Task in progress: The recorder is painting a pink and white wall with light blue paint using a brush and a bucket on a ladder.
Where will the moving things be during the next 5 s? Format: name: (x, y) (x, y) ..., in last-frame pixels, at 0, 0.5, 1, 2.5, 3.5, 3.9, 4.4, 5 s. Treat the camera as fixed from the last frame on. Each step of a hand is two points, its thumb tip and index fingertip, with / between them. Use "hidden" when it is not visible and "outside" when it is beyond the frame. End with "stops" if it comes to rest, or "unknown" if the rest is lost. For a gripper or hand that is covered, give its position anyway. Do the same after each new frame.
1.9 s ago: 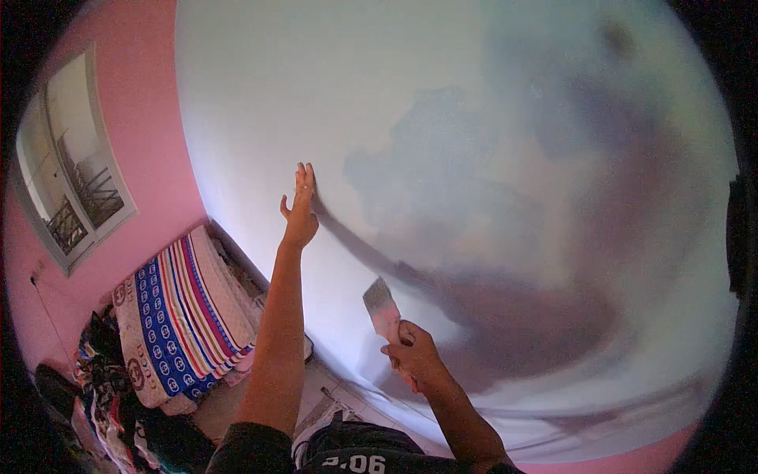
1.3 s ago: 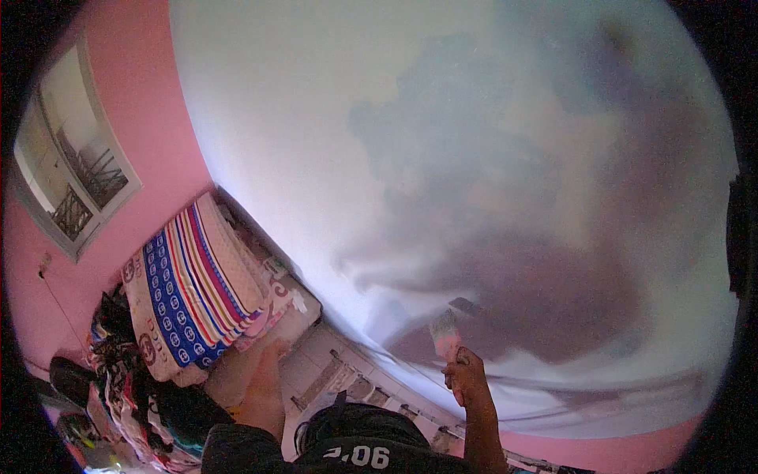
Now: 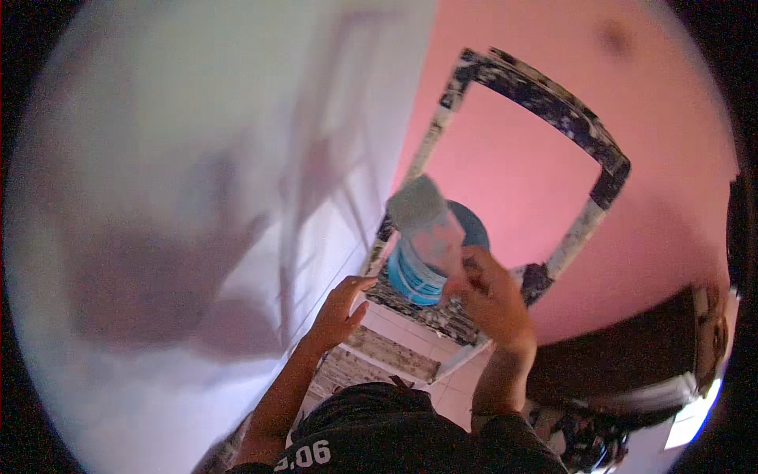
pink-handled paintbrush: (438, 241) (437, 245) (437, 249) (195, 329) (135, 418) (129, 419) (134, 424) (117, 429)
left hand: (366, 306)/(371, 279) (404, 305)/(400, 263) (397, 298)/(397, 264) (299, 409)/(296, 390) (225, 460)/(221, 453) (221, 459)/(219, 453) stops
right hand: (445, 282)/(448, 257) (424, 244)/(439, 240) (459, 250)/(463, 252) (222, 343)/(230, 354) (153, 434)/(163, 445) (142, 436)/(153, 444) (140, 436)/(157, 449) (128, 428)/(145, 436)

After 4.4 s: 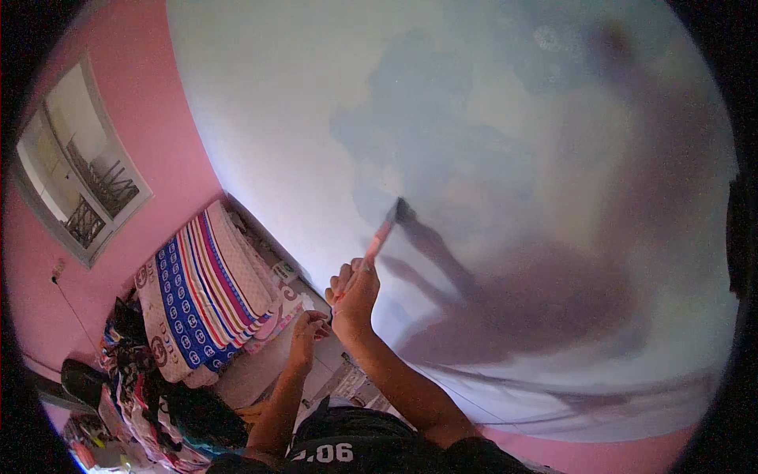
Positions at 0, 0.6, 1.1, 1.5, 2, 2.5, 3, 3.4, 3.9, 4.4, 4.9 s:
pink-handled paintbrush: (378, 241) (367, 212) (360, 225) (362, 244) (337, 205) (345, 281) (418, 289) (414, 279) (449, 293) (442, 250) (436, 249)
left hand: (320, 322)/(325, 318) (320, 316)/(326, 313) (324, 314)/(330, 311) (335, 318)/(342, 314) (325, 323)/(333, 319) (326, 318)/(332, 316) (349, 312)/(354, 309) (359, 324)/(368, 324) (348, 322)/(355, 322) (363, 327)/(369, 328) (344, 327)/(351, 328)
right hand: (364, 246)/(348, 265) (373, 232)/(365, 253) (363, 249)/(365, 260) (348, 266)/(356, 269) (328, 235)/(339, 240) (340, 289)/(333, 300) (419, 310)/(415, 312) (405, 290)/(393, 302) (438, 320)/(433, 323) (432, 275)/(429, 281) (426, 273)/(428, 285)

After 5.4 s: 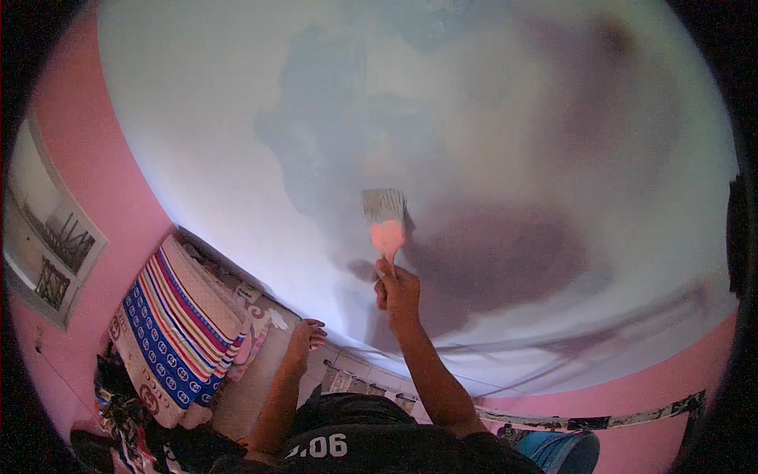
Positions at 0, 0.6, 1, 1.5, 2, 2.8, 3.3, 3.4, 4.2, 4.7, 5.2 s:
pink-handled paintbrush: (387, 236) (373, 265) (390, 313) (508, 359) outside (552, 461) outside (587, 469) (582, 313) (570, 313) (547, 316)
left hand: (315, 325)/(322, 324) (321, 328)/(328, 327) (320, 332)/(325, 332) (386, 343)/(386, 348) (472, 385)/(473, 388) (501, 460)/(529, 446) (506, 452)/(534, 440) (514, 449)/(533, 438) (454, 347)/(458, 344) (398, 333)/(403, 332) (396, 334)/(399, 334)
right hand: (378, 263)/(377, 285) (365, 288)/(359, 304) (392, 334)/(382, 350) (502, 386)/(481, 384) outside (553, 467)/(553, 467) outside outside (572, 336)/(552, 353) (568, 335)/(548, 356) (541, 338)/(526, 358)

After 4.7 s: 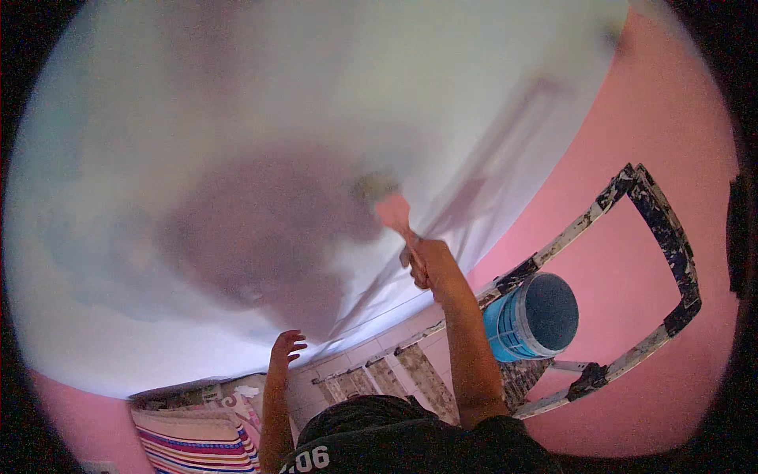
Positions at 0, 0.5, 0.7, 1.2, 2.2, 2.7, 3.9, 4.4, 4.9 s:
pink-handled paintbrush: (393, 213) (376, 232) (372, 229) (353, 222) (349, 227) (356, 242) (414, 333) (375, 337) (359, 336)
left hand: (292, 339)/(300, 333) (294, 340)/(300, 336) (292, 343)/(296, 338) (285, 355)/(290, 349) (290, 351)/(295, 346) (285, 358)/(289, 351) (302, 366)/(302, 363) (340, 381)/(337, 380) (350, 386)/(346, 383)
right hand: (408, 233)/(408, 264) (388, 254)/(391, 281) (384, 260)/(387, 289) (365, 258)/(367, 285) (358, 249)/(361, 274) (363, 262)/(364, 283) (421, 349)/(424, 361) (391, 350)/(391, 359) (376, 353)/(383, 362)

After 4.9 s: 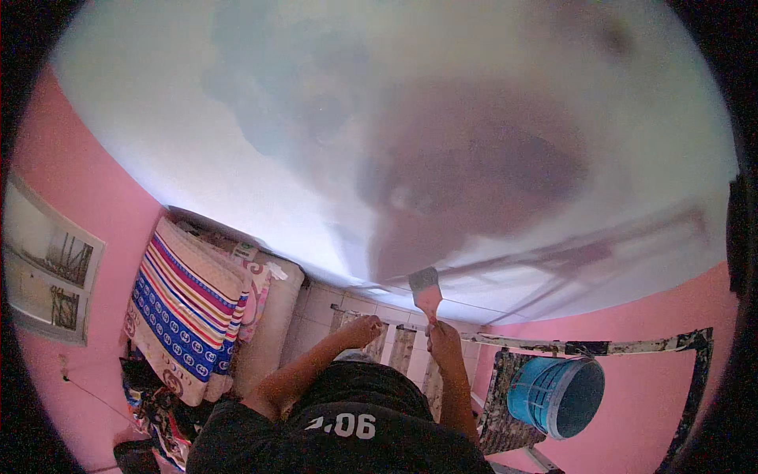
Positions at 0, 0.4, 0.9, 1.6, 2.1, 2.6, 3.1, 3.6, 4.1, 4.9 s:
pink-handled paintbrush: (428, 299) (403, 271) (403, 239) (469, 266) (589, 360) (609, 417) (578, 410) (552, 403) (531, 396) (547, 386)
left hand: (380, 332)/(377, 327) (382, 326)/(382, 319) (345, 267)/(352, 261) (398, 264)/(401, 257) (519, 314)/(530, 306) (553, 350)/(573, 339) (541, 368)/(580, 360) (576, 350)/(603, 330) (568, 356)/(596, 339) (570, 356)/(598, 340)
right hand: (429, 323)/(426, 334) (411, 294)/(409, 310) (410, 272)/(404, 285) (466, 299)/(453, 308) (559, 397)/(550, 393) (603, 440)/(607, 444) (561, 387)/(562, 382) (549, 400)/(549, 395) (547, 392)/(548, 390) (555, 394)/(556, 392)

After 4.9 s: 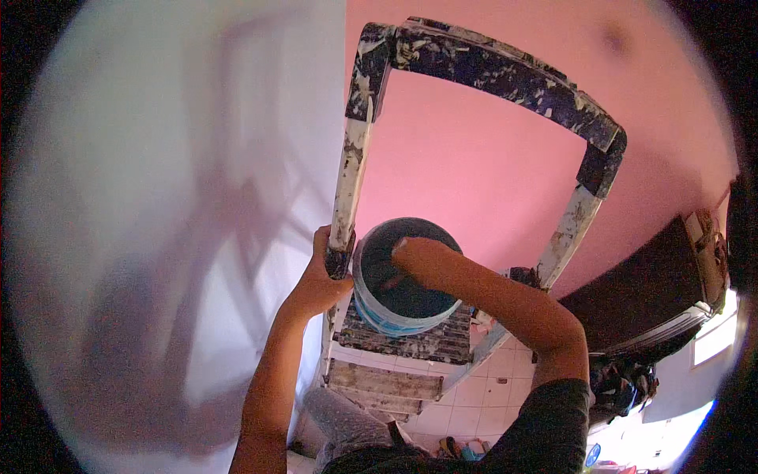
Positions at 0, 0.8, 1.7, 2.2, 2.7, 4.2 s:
pink-handled paintbrush: (394, 280) (396, 288) (398, 291) (397, 281) (444, 264) (476, 182)
left hand: (350, 274)/(339, 227) (353, 282)/(342, 230) (358, 285)/(344, 235) (359, 287)/(346, 241) (373, 294)/(359, 245) (348, 280)/(342, 232)
right hand: (407, 269)/(406, 266) (407, 288)/(417, 277) (416, 289)/(418, 278) (425, 278)/(425, 265) (502, 265)/(513, 265) (516, 185)/(511, 186)

